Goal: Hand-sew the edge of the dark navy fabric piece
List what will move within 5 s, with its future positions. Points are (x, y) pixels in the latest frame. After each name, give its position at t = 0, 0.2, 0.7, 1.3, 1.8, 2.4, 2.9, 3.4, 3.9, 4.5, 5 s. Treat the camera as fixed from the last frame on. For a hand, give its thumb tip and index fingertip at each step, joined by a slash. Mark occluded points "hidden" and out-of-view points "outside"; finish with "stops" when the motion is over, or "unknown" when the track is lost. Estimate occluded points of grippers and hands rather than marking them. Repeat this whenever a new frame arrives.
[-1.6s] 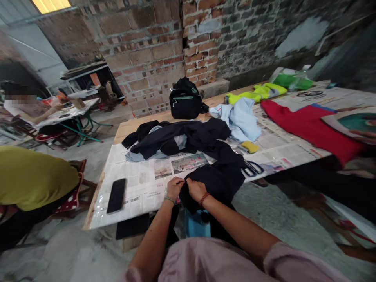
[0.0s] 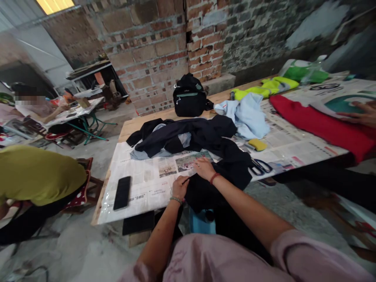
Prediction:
left hand: (189, 180)/(191, 178) (188, 180)/(191, 177) (188, 180)/(190, 177) (189, 182)/(192, 180) (189, 180)/(192, 179) (188, 179)/(189, 176) (185, 185)/(188, 183) (183, 188)/(189, 187) (183, 189)/(189, 189) (185, 187)/(190, 183) (185, 187)/(190, 186)
right hand: (195, 166)/(194, 167) (188, 173)/(190, 175) (190, 174)/(189, 174) (191, 169)/(191, 168) (189, 163)/(190, 163) (197, 157)/(195, 157) (199, 166)/(198, 167) (193, 172)/(190, 173) (195, 177)/(193, 179) (194, 179)/(192, 180) (193, 180)/(191, 181)

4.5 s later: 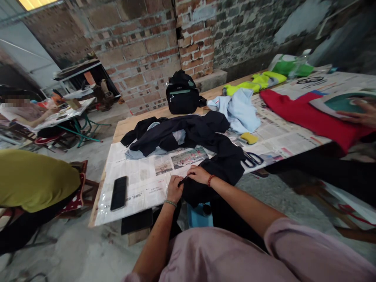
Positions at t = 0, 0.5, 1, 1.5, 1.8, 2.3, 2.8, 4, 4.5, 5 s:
right hand: (189, 175)/(187, 177) (188, 176)/(186, 177) (189, 177)/(186, 178) (188, 176)/(186, 178) (187, 176)/(185, 178) (185, 178)/(183, 181) (185, 173)/(180, 173) (184, 173)/(182, 175) (188, 171)/(184, 169) (184, 180)/(184, 180)

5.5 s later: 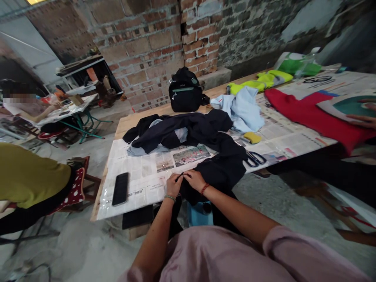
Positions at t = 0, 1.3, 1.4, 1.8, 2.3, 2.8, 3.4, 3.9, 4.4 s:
left hand: (182, 176)/(183, 176) (183, 177)/(184, 177) (183, 177)/(184, 177) (183, 177)/(183, 176) (179, 181)/(179, 172) stops
right hand: (185, 175)/(182, 176) (188, 163)/(191, 163) (188, 162)/(190, 163) (195, 154)/(197, 154) (197, 157)/(199, 158) (190, 174)/(188, 174) (186, 182)/(183, 183) (186, 184)/(185, 185) (184, 184)/(182, 185)

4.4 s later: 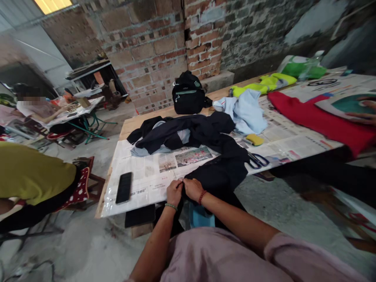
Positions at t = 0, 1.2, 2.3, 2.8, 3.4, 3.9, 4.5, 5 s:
right hand: (186, 184)/(184, 185) (185, 172)/(180, 170) (182, 183)/(179, 185) (180, 182)/(178, 182) (182, 180)/(182, 181) (184, 184)/(183, 185) (183, 183)/(182, 183) (184, 181)/(184, 182)

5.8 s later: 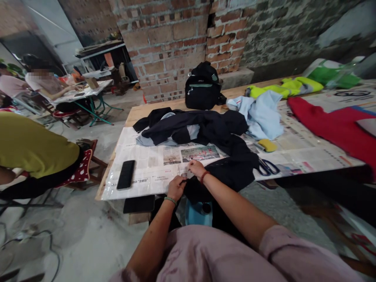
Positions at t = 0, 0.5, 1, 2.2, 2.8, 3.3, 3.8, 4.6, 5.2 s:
left hand: (184, 182)/(188, 180) (185, 180)/(187, 178) (185, 180)/(186, 178) (185, 188)/(189, 187) (185, 186)/(188, 183) (183, 183)/(184, 185) (185, 183)/(187, 182) (190, 184)/(189, 181) (192, 186)/(189, 177)
right hand: (189, 168)/(189, 167) (183, 171)/(180, 170) (196, 161)/(194, 160) (202, 166)/(201, 166) (201, 166)/(200, 166) (200, 164)/(199, 164) (188, 172)/(184, 171) (187, 173)/(185, 175) (186, 176)/(181, 175)

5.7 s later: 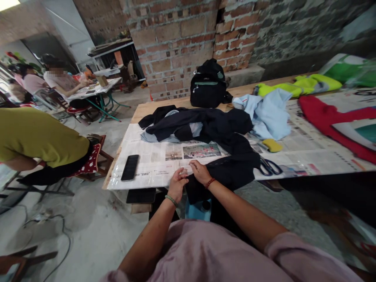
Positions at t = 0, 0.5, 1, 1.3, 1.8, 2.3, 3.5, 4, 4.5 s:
left hand: (188, 181)/(184, 169) (191, 180)/(191, 178) (190, 184)/(193, 183) (189, 186)/(193, 184) (189, 187)/(193, 186) (188, 187)/(193, 186) (190, 186)/(194, 184) (187, 182)/(191, 180) (185, 177)/(184, 175)
right hand: (191, 165)/(188, 165) (190, 167)/(187, 166) (195, 164)/(195, 166) (198, 159)/(198, 160) (195, 174)/(192, 176) (198, 177)/(193, 180) (192, 174)/(196, 179) (190, 175)/(194, 182) (191, 181)/(187, 177)

